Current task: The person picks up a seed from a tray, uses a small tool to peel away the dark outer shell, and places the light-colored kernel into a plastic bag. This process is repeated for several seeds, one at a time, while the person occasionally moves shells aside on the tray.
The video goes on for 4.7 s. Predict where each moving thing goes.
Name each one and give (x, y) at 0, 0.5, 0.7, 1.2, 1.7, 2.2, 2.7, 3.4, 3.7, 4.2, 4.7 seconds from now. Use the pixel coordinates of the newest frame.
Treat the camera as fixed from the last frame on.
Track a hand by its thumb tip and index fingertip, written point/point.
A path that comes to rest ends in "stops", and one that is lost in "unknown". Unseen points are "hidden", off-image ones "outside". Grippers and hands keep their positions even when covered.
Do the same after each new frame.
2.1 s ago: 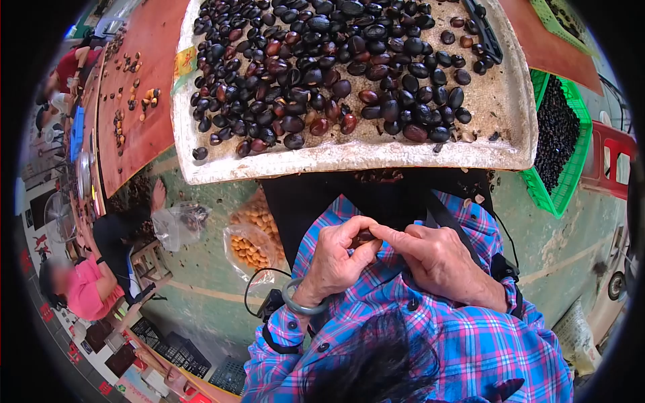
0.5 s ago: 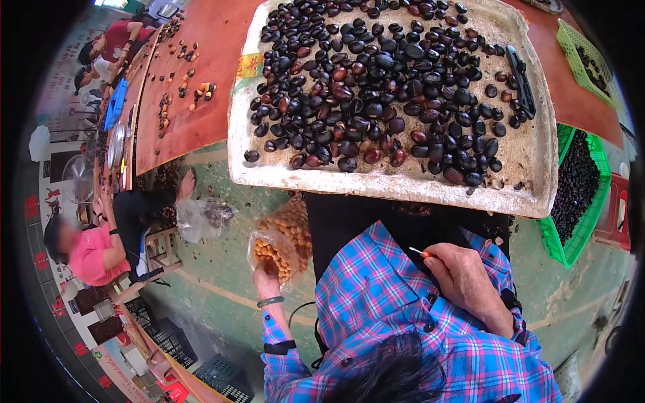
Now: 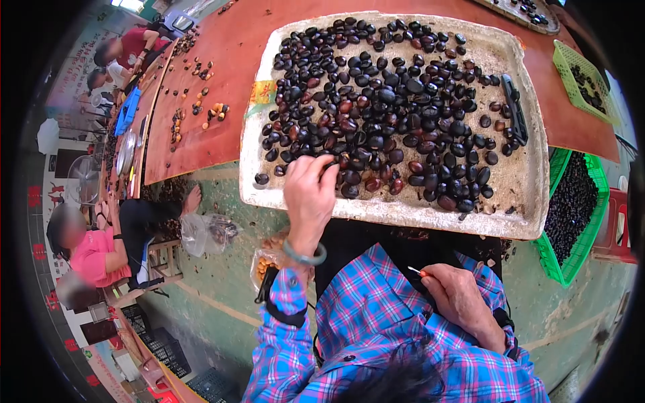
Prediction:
small orange-handled peeling tool: (419, 272) (433, 263) (430, 271) (424, 274) hidden hidden hidden (445, 272) (446, 268) (444, 273) (441, 282)
dark seed with yellow kernel: hidden (359, 182) (392, 240) (408, 265) (410, 264) (408, 265) (410, 287) (430, 271) (431, 272) (428, 274) (427, 281)
left hand: (331, 167)/(328, 157) (360, 192)/(358, 166) (398, 258)/(396, 226) (417, 278)/(413, 252) (422, 275)/(413, 254) (426, 272)/(419, 253) (415, 297)/(416, 293) (432, 275)/(439, 252) (423, 265)/(438, 254) (424, 263)/(433, 256) (423, 266)/(427, 266)
right hand: (425, 280)/(426, 273) (435, 275)/(432, 252) (433, 281)/(431, 249) (432, 287)/(426, 254) (431, 291)/(422, 249) (433, 290)/(423, 253) (433, 286)/(425, 255) (430, 286)/(430, 269) (431, 284)/(432, 268) (426, 288)/(435, 273) (419, 297)/(441, 284)

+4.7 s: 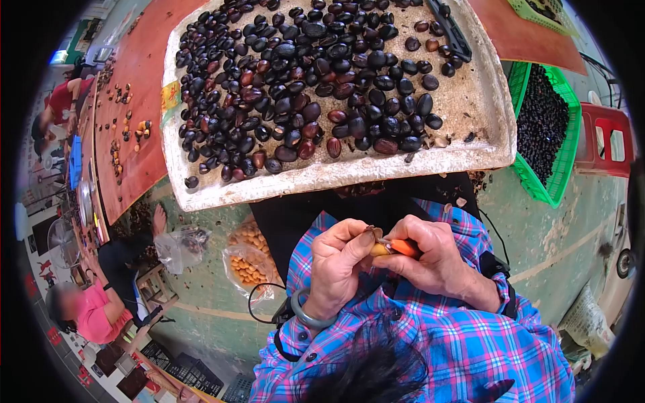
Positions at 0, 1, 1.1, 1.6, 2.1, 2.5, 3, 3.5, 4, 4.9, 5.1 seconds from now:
small orange-handled peeling tool: (397, 245) (413, 210) (402, 219) (393, 239) (389, 231) (384, 230) (387, 236) (390, 242) (393, 248) hidden hidden
dark seed with yellow kernel: (378, 247) (395, 227) (387, 231) (379, 243) (362, 221) (361, 225) (359, 227) (357, 236) (353, 253) (357, 260) (358, 263)
left hand: (367, 231)/(374, 229) (371, 228)/(371, 209) (378, 242)/(378, 207) (389, 261)/(386, 226) (362, 237)/(356, 202) (368, 242)/(352, 209) (375, 245)/(350, 210) (374, 236)/(368, 219) (366, 256)/(368, 252) (364, 269)/(378, 261) (373, 273)/(376, 266)
right hand: (374, 268)/(397, 247) (394, 237)/(387, 210) (389, 246)/(381, 215) (391, 256)/(372, 224) (397, 244)/(380, 205) (398, 250)/(375, 207) (400, 251)/(369, 209) (397, 253)/(366, 217) (389, 262)/(363, 234) (399, 272)/(365, 241) (401, 277)/(365, 246)

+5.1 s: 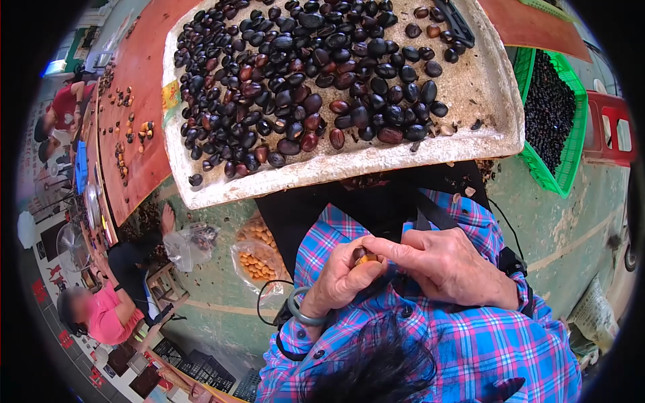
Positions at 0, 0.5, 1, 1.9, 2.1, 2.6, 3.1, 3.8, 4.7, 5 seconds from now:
small orange-handled peeling tool: hidden hidden hidden (422, 215) (396, 224) (371, 258) (387, 224) hidden (389, 213) (399, 203)
dark seed with yellow kernel: (364, 257) (381, 270) (373, 264) (345, 258) (343, 257) (349, 253) (345, 241) (346, 247) hidden hidden
left hand: (380, 268)/(383, 260) (397, 284)/(388, 283) (387, 282)/(380, 246) (358, 281)/(351, 240) (362, 275)/(348, 236) (368, 261)/(350, 229) (370, 254)/(348, 221) (364, 254)/(348, 229) (308, 84)/(309, 73) (358, 49)/(363, 36)
right hand: (409, 271)/(370, 239) (408, 274)/(370, 244) (399, 267)/(369, 240) (421, 232)/(404, 199) (406, 234)/(394, 213) (386, 270)/(355, 234) (400, 236)/(386, 215) (383, 253)/(358, 225) (399, 225)/(393, 206) (411, 215)/(402, 197)

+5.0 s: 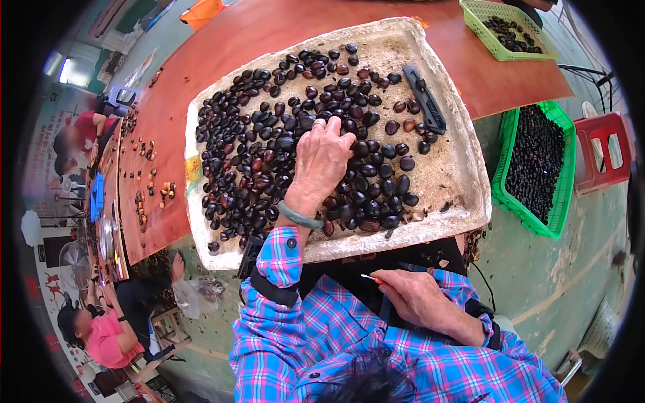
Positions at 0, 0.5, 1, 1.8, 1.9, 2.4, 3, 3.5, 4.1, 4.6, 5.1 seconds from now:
small orange-handled peeling tool: (374, 279) (375, 278) (364, 288) hidden hidden hidden (364, 289) (364, 299) hidden hidden hidden
black seed with orange kernel: hidden (348, 260) (347, 282) (347, 285) (347, 285) (341, 298) (335, 305) (345, 294) (345, 292) (345, 297) (347, 308)
left hand: (346, 150)/(349, 138) (353, 269)/(346, 250) (355, 291)/(346, 273) (364, 291)/(349, 273) (364, 290)/(351, 273) (353, 297)/(352, 294) (323, 297)/(348, 302) (348, 304)/(339, 278) (356, 302)/(338, 283) (358, 299)/(354, 285) (355, 315)/(358, 312)
right hand: (383, 288)/(376, 274) (381, 288)/(373, 258) (373, 299)/(359, 272) (379, 303)/(356, 273) (381, 304)/(356, 274) (376, 313)/(348, 285) (370, 297)/(366, 282) (369, 307)/(356, 283) (376, 310)/(353, 280) (377, 311)/(350, 285) (374, 316)/(351, 291)

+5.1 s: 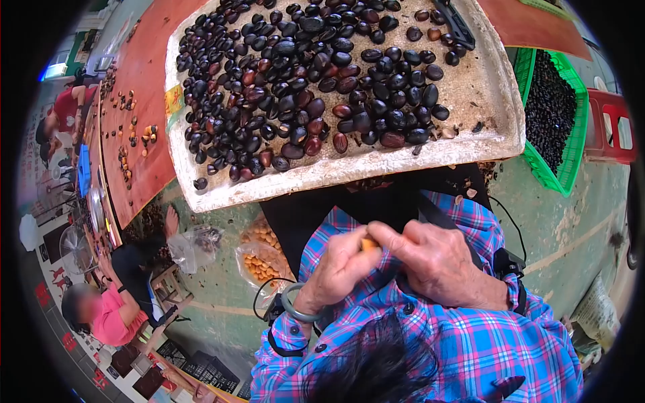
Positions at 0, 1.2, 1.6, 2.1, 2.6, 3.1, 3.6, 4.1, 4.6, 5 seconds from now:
small orange-handled peeling tool: hidden hidden hidden hidden (394, 240) (393, 235) (393, 236) (387, 235) (388, 230) (390, 225)
black seed with orange kernel: (369, 244) (367, 230) (364, 225) (394, 255) (361, 231) (363, 231) (361, 229) (361, 232) (364, 232) (373, 239)
left hand: (381, 252)/(382, 249) (383, 235)/(372, 206) (380, 227)/(373, 200) (404, 267)/(398, 255) (372, 243)/(373, 215) (366, 245)/(368, 211) (360, 243)/(372, 213) (374, 244)/(369, 214) (356, 240)/(373, 216) (387, 248)/(383, 223)
right hand: (403, 254)/(376, 221) (409, 246)/(378, 208) (407, 244)/(375, 206) (400, 243)/(380, 209) (401, 250)/(385, 214) (401, 249)/(375, 213) (403, 248)/(375, 212) (399, 247)/(376, 213) (403, 247)/(375, 217) (399, 234)/(380, 206)

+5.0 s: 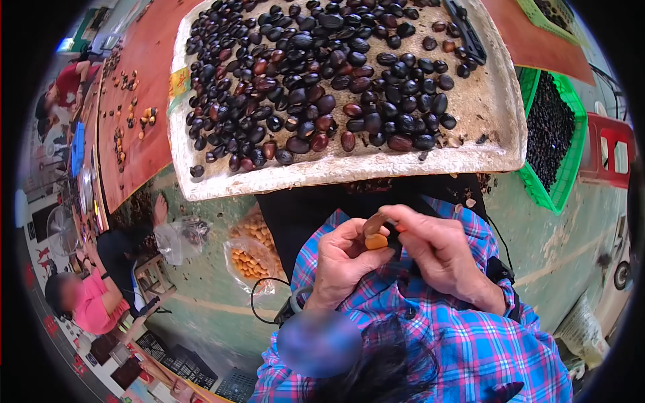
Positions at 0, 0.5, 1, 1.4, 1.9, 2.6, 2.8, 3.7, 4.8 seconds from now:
small orange-handled peeling tool: (395, 227) (393, 213) (402, 211) (403, 216) (396, 236) hidden hidden hidden (393, 234)
reddish-brown seed: (319, 141) (319, 141) (332, 166) (345, 190) (362, 223) (360, 219) (361, 217) (355, 236) (363, 226)
left hand: (389, 250)/(386, 224) (241, 259)/(238, 259) (353, 144)/(342, 129) (383, 206)/(374, 180) (383, 245)/(366, 211) (385, 230)/(364, 214) (384, 227)/(362, 213) (372, 239)/(369, 235) (379, 241)/(359, 213)
right hand: (403, 237)/(388, 207) (403, 227)/(401, 211) (413, 224)/(409, 209) (413, 231)/(401, 189) (403, 252)/(387, 206) (408, 254)/(380, 204) (406, 248)/(381, 203) (401, 262)/(369, 223) (402, 249)/(388, 208)

